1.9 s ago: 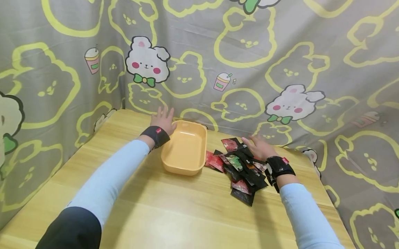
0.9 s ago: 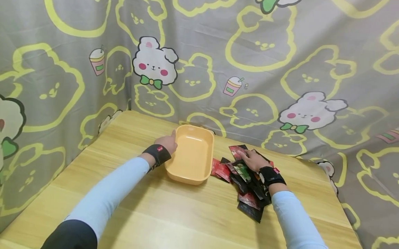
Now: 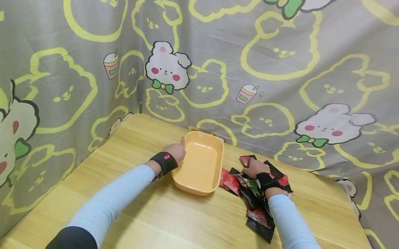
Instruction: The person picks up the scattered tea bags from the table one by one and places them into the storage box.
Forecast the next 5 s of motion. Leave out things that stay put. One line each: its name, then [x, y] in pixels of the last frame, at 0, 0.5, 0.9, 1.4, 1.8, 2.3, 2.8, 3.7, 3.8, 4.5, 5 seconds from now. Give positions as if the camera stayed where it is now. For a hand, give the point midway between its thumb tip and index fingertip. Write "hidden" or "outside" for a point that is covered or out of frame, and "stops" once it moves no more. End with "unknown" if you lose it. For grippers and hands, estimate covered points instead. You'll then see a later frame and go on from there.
dark tea bag with pinkish-red picture: [246, 161] [247, 156] [235, 142] [201, 137] [197, 161] stops
black tea bag with barcode: [274, 170] [274, 170] [274, 170] [274, 170] [274, 170] [274, 170] [274, 170] [268, 169] [267, 169] [265, 159] [224, 140]
right hand: [251, 169] [255, 162] [244, 145] [210, 140] [207, 146] [231, 156] [258, 170] [272, 171] [273, 171] [275, 163] [234, 143]

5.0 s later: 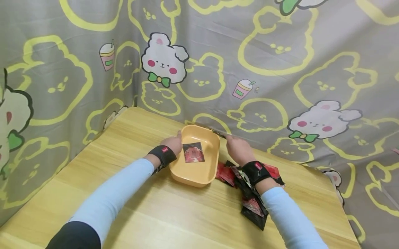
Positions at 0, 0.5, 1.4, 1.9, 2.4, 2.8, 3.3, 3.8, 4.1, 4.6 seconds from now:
black tea bag with barcode: [220, 135] [193, 143] [205, 148] stops
bright red tea bag: [273, 172] [273, 172] [273, 172] [273, 172] [271, 169] [270, 168] [266, 160] [244, 149] [226, 142] [202, 137]
right hand: [230, 137] [202, 141] [253, 146] [280, 163] [271, 174] [276, 178] [274, 166] [252, 153] [235, 145] [212, 138]

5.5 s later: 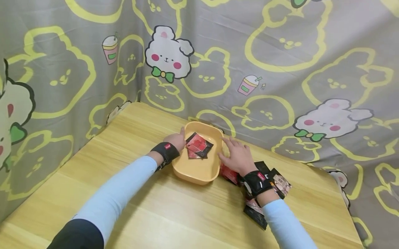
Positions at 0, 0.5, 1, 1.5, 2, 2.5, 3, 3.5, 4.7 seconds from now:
tea bag with beige picture: [281, 183] [281, 183] [285, 180] [282, 176] [282, 176] [271, 159] [223, 141] [194, 158] [194, 158]
right hand: [226, 146] [276, 173] [283, 179] [284, 179] [290, 182] [281, 165] [235, 144] [204, 152] [264, 160]

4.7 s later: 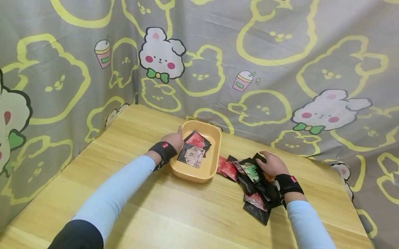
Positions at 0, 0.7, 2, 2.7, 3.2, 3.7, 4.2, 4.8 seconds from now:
black tea bag with barcode: [259, 160] [261, 161] [251, 146] [212, 137] [188, 143] stops
right hand: [263, 156] [264, 162] [260, 150] [223, 139] [197, 142] [224, 144] [249, 166] [254, 168]

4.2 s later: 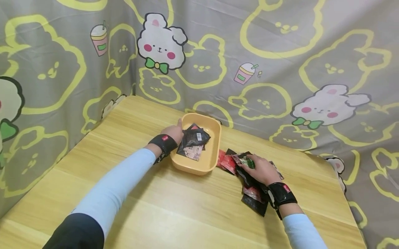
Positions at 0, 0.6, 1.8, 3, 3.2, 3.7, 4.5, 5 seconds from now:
tea bag with green label: [247, 162] [248, 161] [221, 129] [204, 137] stops
black tea bag with barcode: hidden hidden hidden hidden [247, 160] [248, 160] [246, 155] [234, 140]
right hand: [249, 160] [254, 162] [229, 131] [238, 141] [252, 147] [252, 162] [253, 157] [241, 142]

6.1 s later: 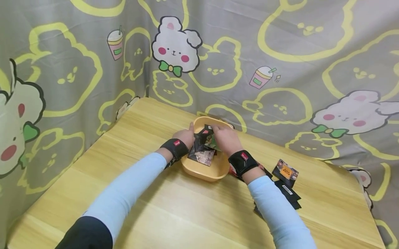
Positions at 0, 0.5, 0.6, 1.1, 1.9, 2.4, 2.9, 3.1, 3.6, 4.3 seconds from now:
tea bag with orange label: [286, 172] [286, 172] [286, 172] [284, 171] [283, 170] [282, 169] [272, 150] [257, 143] [225, 134] [218, 148]
right hand: [218, 129] [223, 136] [231, 138] [275, 160] [286, 172] [292, 170] [281, 153] [266, 147] [232, 138] [255, 147]

